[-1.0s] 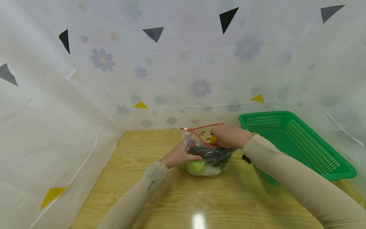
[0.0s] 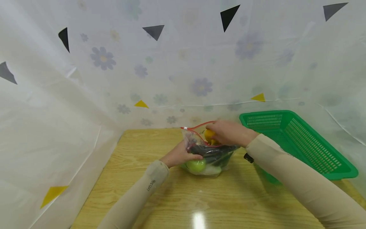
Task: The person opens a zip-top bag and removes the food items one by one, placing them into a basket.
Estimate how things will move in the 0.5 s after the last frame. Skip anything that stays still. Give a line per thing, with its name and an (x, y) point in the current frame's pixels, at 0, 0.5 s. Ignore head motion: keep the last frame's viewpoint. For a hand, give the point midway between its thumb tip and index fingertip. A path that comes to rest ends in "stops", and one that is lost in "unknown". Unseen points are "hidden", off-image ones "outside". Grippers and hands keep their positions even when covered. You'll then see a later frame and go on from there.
right hand: (210, 135) (214, 127)

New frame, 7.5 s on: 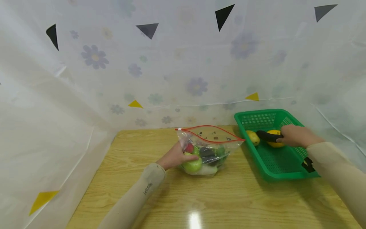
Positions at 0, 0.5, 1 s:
long dark eggplant: (272, 137) (271, 141) (270, 150)
right hand: (283, 143) (280, 148) (276, 147)

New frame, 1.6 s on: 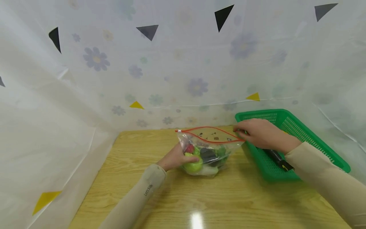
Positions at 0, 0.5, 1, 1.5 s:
right hand: (237, 134) (212, 141) (207, 153) (206, 154)

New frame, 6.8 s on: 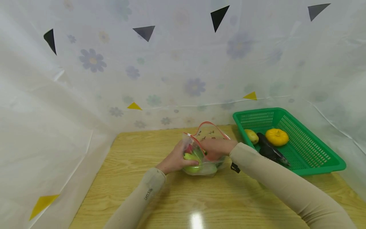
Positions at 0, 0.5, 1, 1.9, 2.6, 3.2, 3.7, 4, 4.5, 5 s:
right hand: (201, 156) (203, 153) (205, 154) (201, 149) (201, 150) (202, 149) (202, 149) (201, 149) (203, 148) (205, 148)

